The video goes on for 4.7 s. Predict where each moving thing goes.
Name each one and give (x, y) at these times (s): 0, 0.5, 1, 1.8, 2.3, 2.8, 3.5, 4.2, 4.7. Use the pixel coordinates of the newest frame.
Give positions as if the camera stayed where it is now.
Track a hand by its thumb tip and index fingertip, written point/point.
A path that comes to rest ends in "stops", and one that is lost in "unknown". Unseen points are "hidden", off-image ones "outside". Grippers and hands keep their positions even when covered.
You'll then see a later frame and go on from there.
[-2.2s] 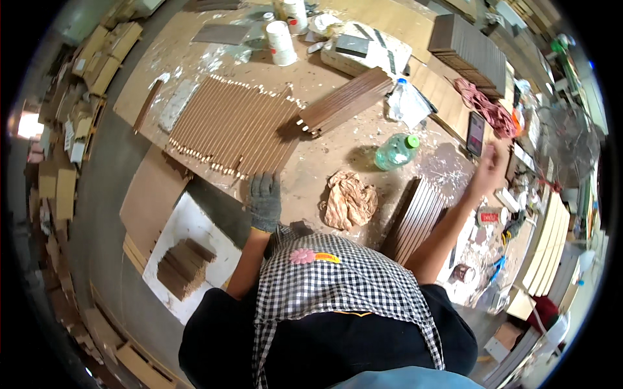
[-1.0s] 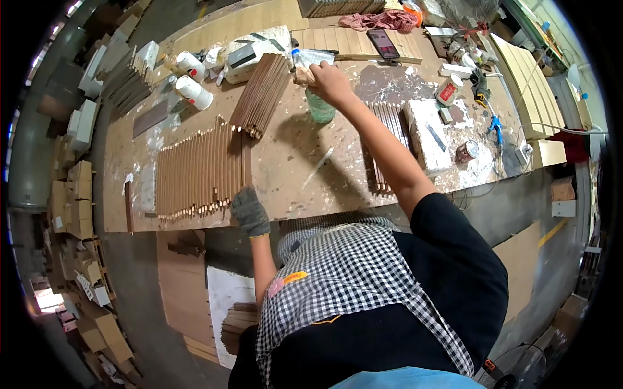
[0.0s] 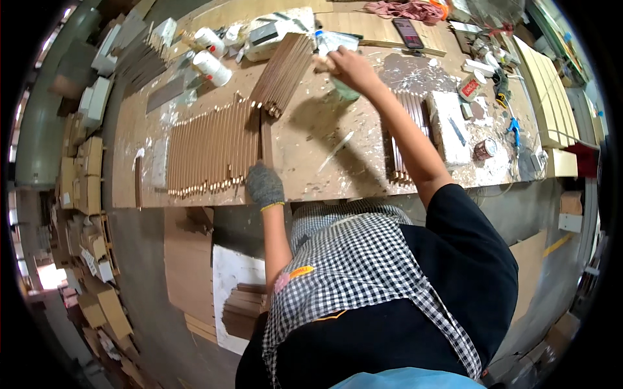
crumpled tan rag: (324, 64) (377, 66) (331, 106) (323, 117) (303, 165) (319, 118) (302, 172) (298, 177) (325, 105)
bunch of brown wooden strips: (266, 141) (313, 171) (323, 153) (325, 158) (326, 142) (317, 161) (317, 148) (326, 146) (333, 156)
left hand: (269, 171)/(259, 164) (296, 204)/(305, 201) (317, 183)/(315, 170) (317, 183)/(316, 173) (295, 182)/(301, 175) (303, 183)/(303, 180) (323, 177)/(325, 172) (323, 175)/(329, 180) (314, 175)/(324, 176)
right hand: (329, 72)/(332, 59) (377, 68)/(377, 57) (333, 117)/(328, 104) (333, 134)/(321, 127) (324, 170)/(306, 169) (326, 141)/(313, 134) (310, 187)/(302, 178) (305, 171)/(299, 165) (319, 93)/(320, 90)

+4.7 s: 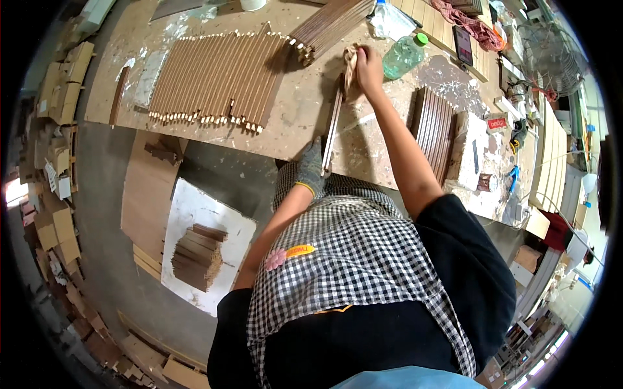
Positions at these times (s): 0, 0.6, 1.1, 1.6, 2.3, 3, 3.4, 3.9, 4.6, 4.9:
crumpled tan rag: (350, 71) (346, 78) (407, 59) (422, 93) (417, 61) (343, 78) (337, 110) (319, 136) (318, 104) (336, 75)
green plastic bottle: (403, 56) (403, 56) (392, 59) (440, 56) (396, 67) (405, 67) stops
bunch of brown wooden strips: (334, 124) (329, 122) (319, 119) (317, 121) (322, 125) (329, 128) (330, 139) (325, 124) (313, 117) (317, 116)
left hand: (315, 140)/(324, 145) (311, 142)/(319, 146) (305, 137)/(317, 138) (306, 139)/(317, 142) (311, 136)/(325, 146) (315, 139)/(325, 149) (314, 137)/(328, 148) (318, 136)/(328, 133) (303, 147)/(303, 140) (307, 144)/(307, 133)
right hand: (349, 57)/(350, 54) (346, 52)/(355, 45) (398, 35)/(409, 31) (433, 75)/(430, 75) (414, 44)/(425, 42) (342, 59)/(350, 57) (331, 86)/(338, 79) (330, 133)/(332, 120) (317, 121)/(318, 108) (330, 93)/(329, 74)

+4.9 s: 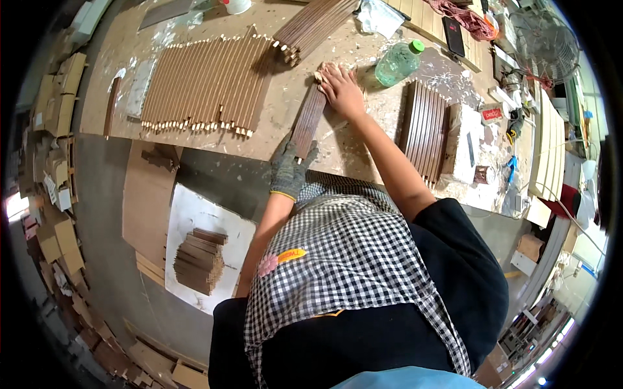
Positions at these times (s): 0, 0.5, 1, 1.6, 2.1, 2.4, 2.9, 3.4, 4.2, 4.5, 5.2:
crumpled tan rag: (325, 74) (336, 67) (331, 101) (336, 94) (348, 106) (425, 38) (401, 38) (421, 86) (332, 125) (341, 90) (355, 137)
green plastic bottle: (398, 63) (398, 63) (398, 63) (398, 63) (398, 63) (398, 63) (389, 60) (441, 58) (405, 65) stops
bunch of brown wooden strips: (309, 117) (311, 112) (323, 117) (322, 118) (320, 114) stops
left hand: (299, 145)/(299, 134) (294, 139)/(302, 134) (318, 135)/(311, 136) (317, 134)/(309, 133) (316, 130)/(315, 137) (313, 129)/(318, 136) (314, 127)/(316, 133) (319, 130)/(321, 133) (317, 134)/(312, 134) (323, 130)/(320, 136) (317, 132)/(312, 133)
right hand: (320, 92)/(319, 73) (335, 67)/(339, 59) (329, 88)/(340, 90) (330, 71)/(342, 76) (352, 105)/(353, 85) (412, 42)/(419, 31) (401, 43)/(411, 34) (442, 75)/(434, 64) (336, 122)/(336, 115) (344, 102)/(342, 85) (331, 137)/(327, 122)

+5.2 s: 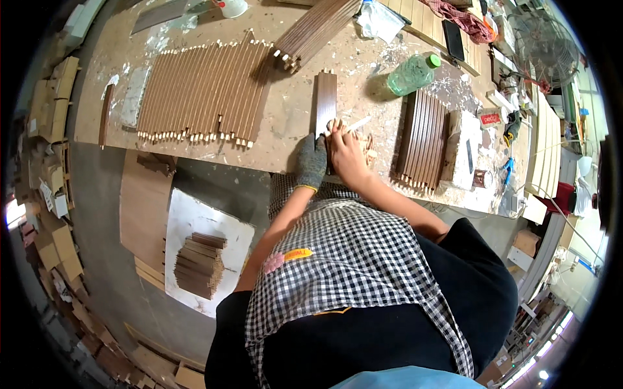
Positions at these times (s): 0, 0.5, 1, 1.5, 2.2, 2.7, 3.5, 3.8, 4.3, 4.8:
crumpled tan rag: (358, 144) (347, 110) (354, 99) (339, 124) (347, 153) (333, 127) (346, 103) (331, 186) (321, 145) (349, 119)
bunch of brown wooden strips: (325, 115) (325, 119) (325, 119) (322, 116) (322, 115) (321, 117) (322, 129) (326, 123) (321, 146) (313, 165)
left hand: (321, 138)/(315, 138) (322, 136)/(314, 137) (323, 136)/(314, 134) (316, 135)/(319, 138) (313, 132)/(315, 137) (310, 143)/(308, 140) (314, 143)/(313, 144) (308, 138)/(310, 140) (311, 162)/(320, 164) (305, 172)/(313, 175)
right hand: (334, 143)/(331, 128) (330, 111)/(330, 103) (333, 101)/(333, 92) (341, 133)/(333, 116) (340, 165)/(331, 152) (335, 139)/(327, 120) (334, 109)/(335, 94) (335, 197)/(327, 187) (320, 139)/(320, 135) (348, 102)/(353, 109)

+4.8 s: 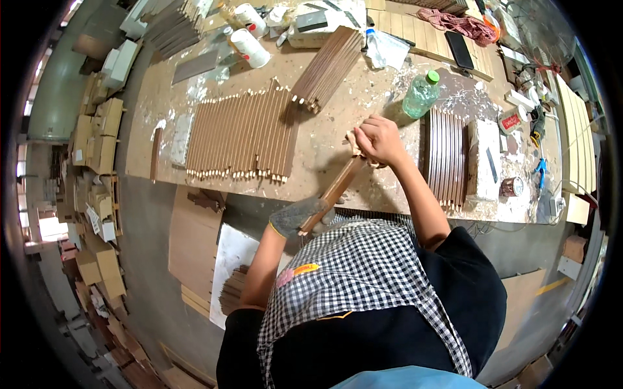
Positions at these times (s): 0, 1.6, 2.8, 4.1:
crumpled tan rag: (360, 146) (494, 210) (412, 65) (428, 68)
bunch of brown wooden strips: hidden (424, 153) (417, 148) (340, 148)
left hand: (325, 196)/(336, 201) (376, 170)/(388, 152) (417, 177)/(405, 164) (305, 169)/(328, 164)
right hand: (356, 131)/(363, 136) (515, 208)/(505, 201) (410, 67)/(416, 54) (420, 60)/(429, 51)

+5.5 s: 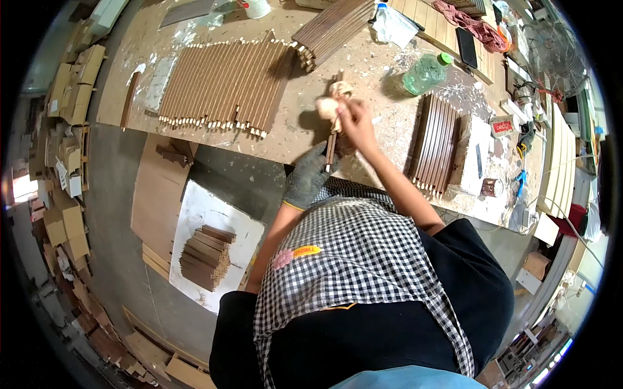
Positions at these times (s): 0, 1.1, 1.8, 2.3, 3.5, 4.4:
crumpled tan rag: (335, 105) (330, 98) (342, 83) (336, 81) (434, 57) (448, 70)
green plastic bottle: (425, 74) (425, 74) (425, 74) (425, 74) (417, 73) (412, 70)
bunch of brown wooden strips: (333, 134) (329, 139) (341, 136) (336, 135) (332, 123) (327, 123)
left hand: (328, 156)/(334, 145) (317, 151)/(337, 153) (330, 154)/(339, 153) (327, 151)/(334, 148) (321, 141)/(337, 142) (313, 140)/(334, 143)
right hand: (339, 111)/(341, 103) (332, 97)/(332, 94) (342, 80)/(349, 82) (337, 80)/(343, 81) (430, 52)/(443, 49) (447, 66)/(457, 62)

